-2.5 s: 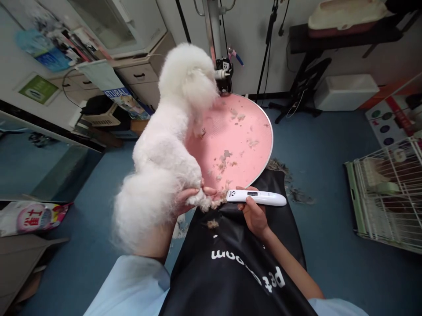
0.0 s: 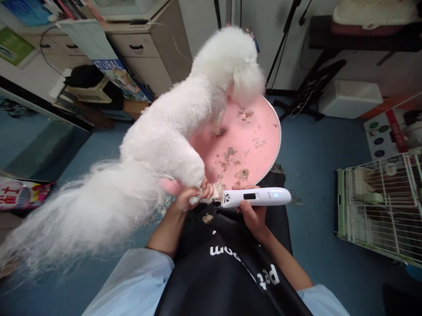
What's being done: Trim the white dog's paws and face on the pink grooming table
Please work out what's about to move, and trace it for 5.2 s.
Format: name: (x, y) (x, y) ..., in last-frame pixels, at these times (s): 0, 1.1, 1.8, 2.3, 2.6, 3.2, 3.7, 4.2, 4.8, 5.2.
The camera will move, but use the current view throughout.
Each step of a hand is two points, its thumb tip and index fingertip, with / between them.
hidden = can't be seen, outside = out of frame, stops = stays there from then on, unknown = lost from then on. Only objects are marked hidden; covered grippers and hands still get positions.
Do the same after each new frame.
white electric pet clipper: (256, 197) (259, 219) (262, 225) (256, 207) (263, 225) (261, 233) (258, 227) (273, 258) (239, 295) (220, 289)
fluffy white dog: (177, 123) (178, 124) (175, 124) (176, 125) (174, 126) (177, 128) (178, 129) (172, 138) (155, 143) (148, 140)
left hand: (202, 192)/(203, 189) (201, 192)/(202, 189) (200, 192)/(201, 189) (200, 193)/(201, 189) (200, 191)/(200, 187) (201, 189)/(201, 186) (205, 190)/(207, 188) (208, 165)/(212, 203) (209, 176)/(199, 186) (210, 172)/(196, 188)
right hand: (241, 199)/(243, 191) (240, 219)/(246, 207) (240, 225)/(247, 212) (243, 212)/(247, 198) (244, 224)/(254, 210) (240, 229)/(253, 216) (239, 232)/(246, 212) (249, 248)/(262, 233) (215, 270)/(235, 263) (199, 259)/(222, 259)

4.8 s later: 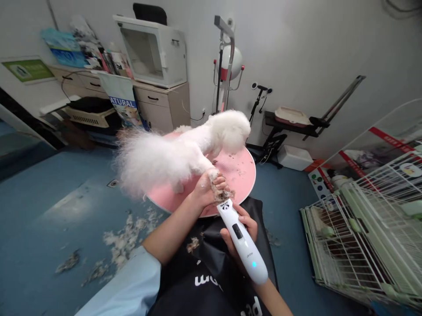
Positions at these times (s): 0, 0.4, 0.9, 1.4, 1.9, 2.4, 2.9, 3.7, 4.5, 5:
white electric pet clipper: (242, 241) (230, 236) (229, 248) (237, 240) (244, 231) (236, 240) (251, 226) (237, 241) (208, 214) (245, 179)
left hand: (219, 172)/(213, 177) (219, 171)/(213, 177) (219, 167)/(217, 175) (221, 167)/(219, 172) (222, 169)/(219, 176) (220, 170)/(218, 174) (220, 170)/(217, 176) (217, 170)/(215, 175) (214, 179)/(215, 181) (208, 183)/(207, 184)
right hand: (224, 230)/(239, 220) (214, 223)/(231, 214) (216, 230)/(221, 221) unknown

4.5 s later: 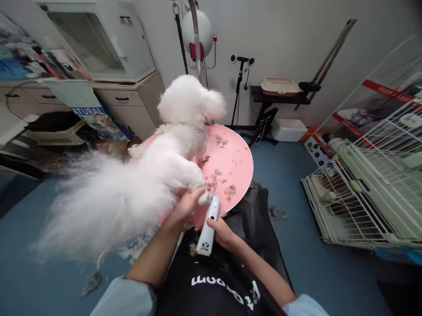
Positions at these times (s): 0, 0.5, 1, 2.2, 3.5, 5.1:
white electric pet clipper: (208, 226) (242, 174) (235, 176) (233, 182) (236, 183) (232, 181)
fluffy white dog: (167, 155) (173, 148) (173, 147) (174, 150) (180, 145) (176, 151)
left hand: (206, 187)/(209, 187) (201, 192)/(200, 193) (203, 184)/(198, 191) (201, 195)/(196, 200) (201, 193)/(197, 196) (201, 199)/(199, 198)
right hand: (207, 218)/(203, 216) (240, 173)/(238, 175) (230, 178)/(228, 176) (230, 183)/(225, 181) (237, 186)/(231, 182) (218, 186)/(220, 184)

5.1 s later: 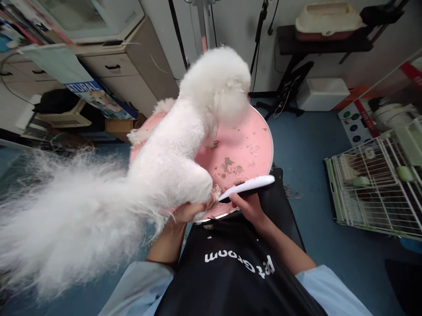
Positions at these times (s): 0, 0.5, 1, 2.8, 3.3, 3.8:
white electric pet clipper: (247, 187) (285, 256) (306, 228) (245, 179) (230, 181) (233, 182)
fluffy white dog: (173, 147) (171, 150) (168, 154) (176, 156) stops
right hand: (228, 194)/(232, 188) (238, 226)/(253, 202) (264, 225)/(258, 195) (229, 189)/(227, 184) (221, 184)/(219, 181) (222, 182)/(221, 188)

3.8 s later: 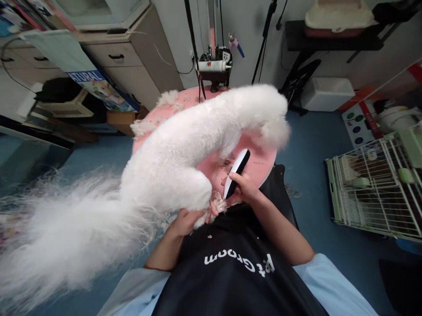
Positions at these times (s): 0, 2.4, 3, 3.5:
white electric pet clipper: (237, 173) (230, 179) (255, 188) (252, 194)
left hand: (205, 209)/(213, 217) (204, 214)/(207, 223) (203, 215)/(201, 221) (204, 218)/(201, 219)
right hand: (226, 173)/(225, 179) (224, 178)/(221, 182) (248, 200)/(242, 186) (244, 208)/(240, 191)

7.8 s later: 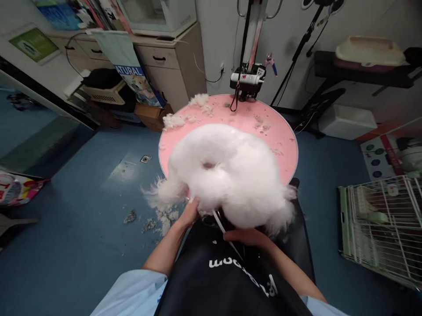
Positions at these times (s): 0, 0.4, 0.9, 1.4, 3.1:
white electric pet clipper: (228, 235) (245, 223) (253, 202) (246, 194) (253, 233)
fluffy white dog: (219, 167) (233, 157) (236, 147) (237, 142) (221, 160)
left hand: (202, 194)/(204, 202) (201, 192)/(206, 204) (203, 187)/(209, 198) (200, 180)/(207, 194) (199, 180)/(205, 184)
right hand: (226, 234)/(228, 226) (247, 213)/(244, 218) (246, 201)/(245, 203) (237, 196)/(240, 199) (234, 229)/(238, 218)

